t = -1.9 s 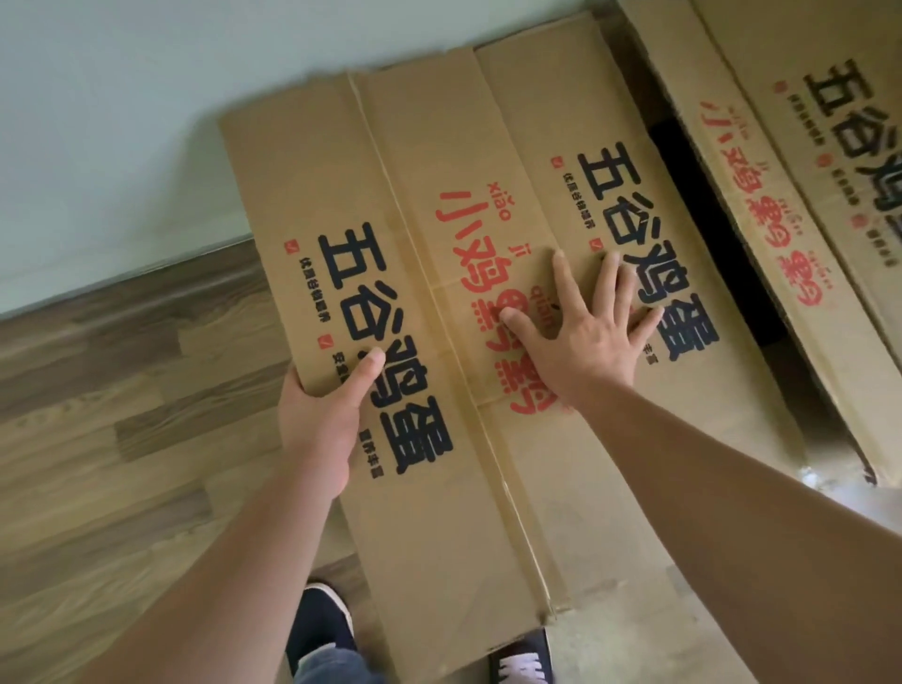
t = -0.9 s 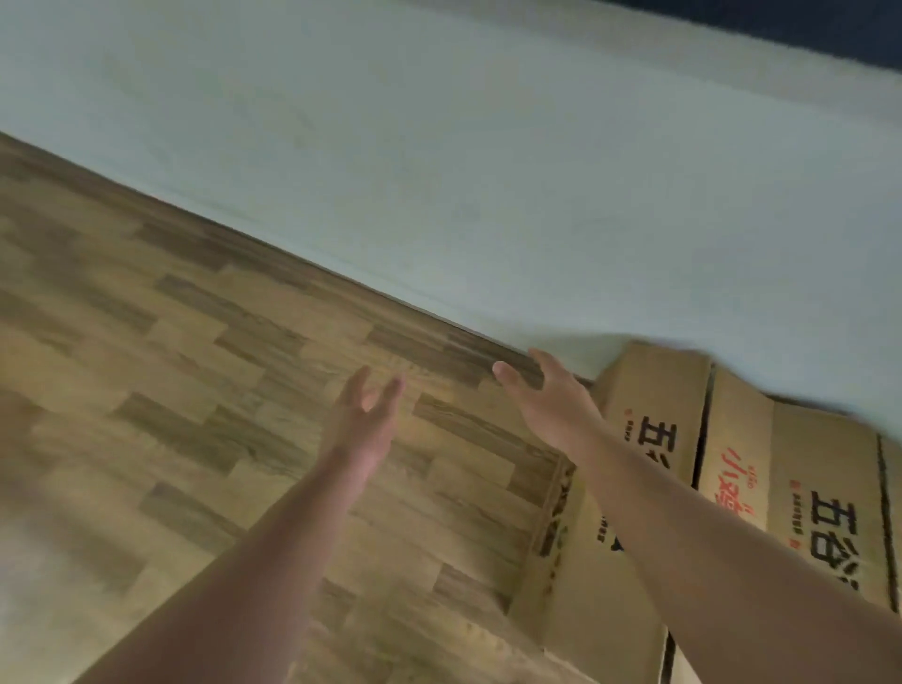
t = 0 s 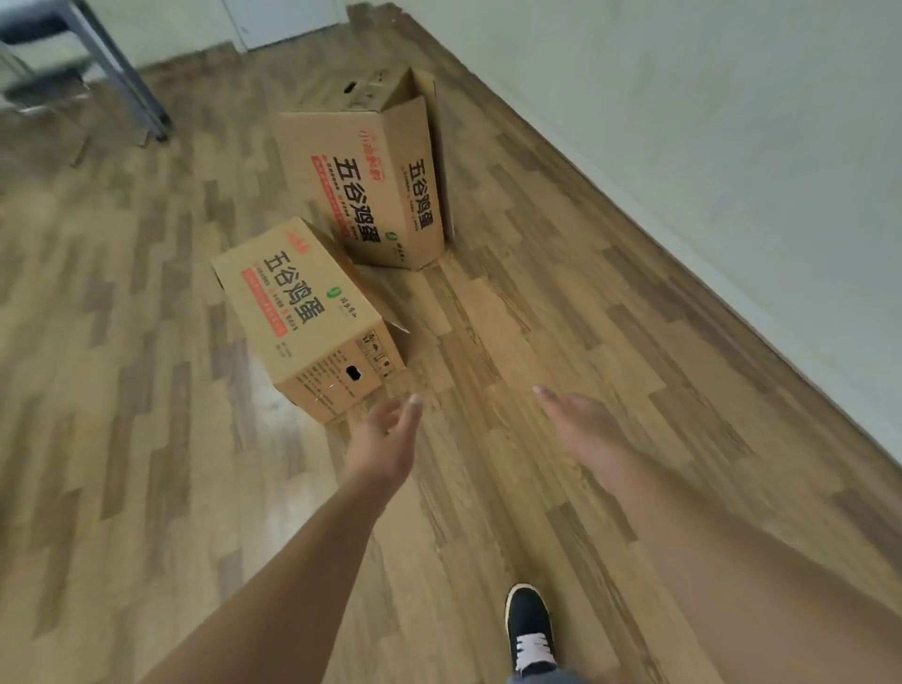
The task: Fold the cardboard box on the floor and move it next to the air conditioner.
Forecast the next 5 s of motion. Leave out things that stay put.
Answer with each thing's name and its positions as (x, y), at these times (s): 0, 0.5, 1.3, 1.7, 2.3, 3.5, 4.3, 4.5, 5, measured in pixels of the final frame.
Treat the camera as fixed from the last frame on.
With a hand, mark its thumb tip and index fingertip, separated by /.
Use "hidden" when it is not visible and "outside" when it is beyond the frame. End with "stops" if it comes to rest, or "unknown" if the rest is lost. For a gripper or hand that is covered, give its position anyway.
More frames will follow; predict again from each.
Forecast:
brown cardboard egg box: (307, 317) (307, 317) (294, 305) (299, 299) (290, 302) (296, 353) (296, 374) (335, 367) (372, 366)
left hand: (415, 393)/(404, 397) (309, 291)/(305, 306) (322, 288)/(316, 295) (287, 276)/(275, 284) (219, 290)/(223, 308) (300, 321)/(262, 333) (293, 341)/(240, 353) (296, 337)/(252, 328) (316, 330)/(310, 340)
right hand: (541, 381)/(544, 408) (387, 292)/(402, 333) (378, 301)/(380, 316) (351, 270)/(349, 283) (252, 252)/(268, 279) (339, 321)/(352, 304) (303, 318)/(331, 285) (323, 322)/(368, 304) (360, 313)/(388, 308)

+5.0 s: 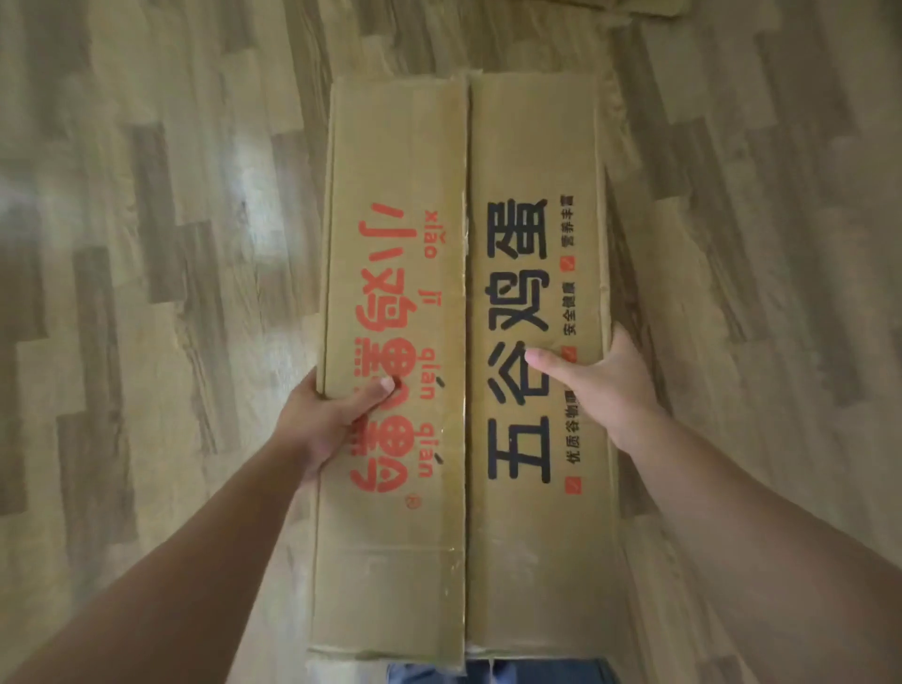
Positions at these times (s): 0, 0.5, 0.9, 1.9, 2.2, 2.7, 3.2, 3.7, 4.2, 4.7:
brown cardboard egg box: (465, 367) (645, 397) hidden hidden hidden hidden hidden hidden hidden hidden
left hand: (403, 389)/(373, 374) (533, 426)/(465, 353) unknown
right hand: (519, 356)/(574, 330) (766, 412)/(823, 388) unknown

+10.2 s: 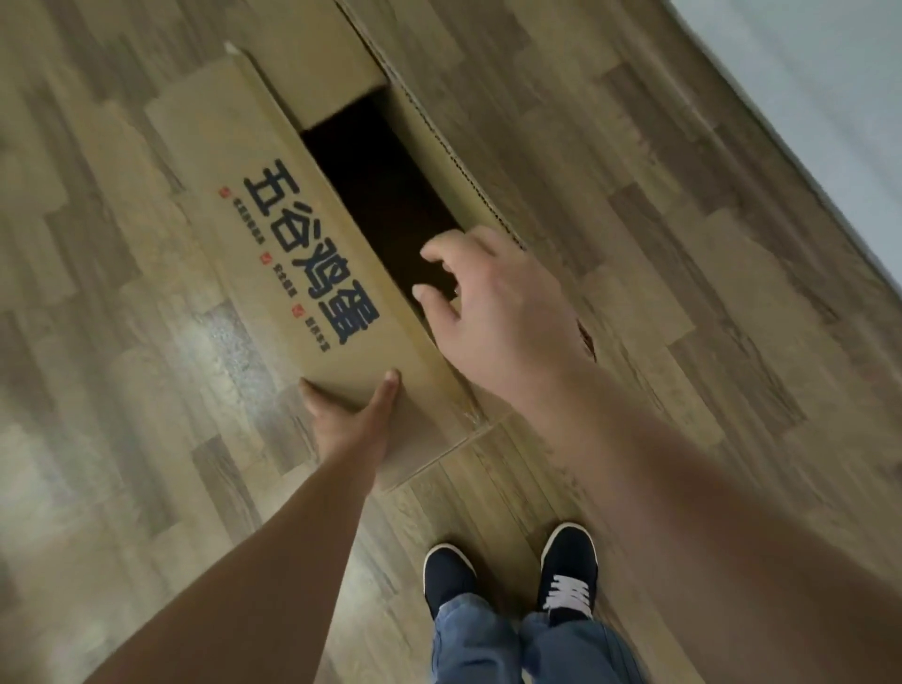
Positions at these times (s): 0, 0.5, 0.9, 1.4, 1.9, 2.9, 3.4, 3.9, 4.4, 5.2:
brown cardboard egg box: (352, 240) (380, 248) (448, 341) (451, 345) (621, 310) hidden hidden hidden hidden hidden
left hand: (403, 369)/(316, 374) (379, 340)/(325, 347) (392, 374)/(346, 381) (407, 388)/(378, 374) unknown
right hand: (414, 278)/(424, 238) (458, 308)/(520, 256) (506, 344)/(564, 326) (528, 336)/(564, 308) unknown

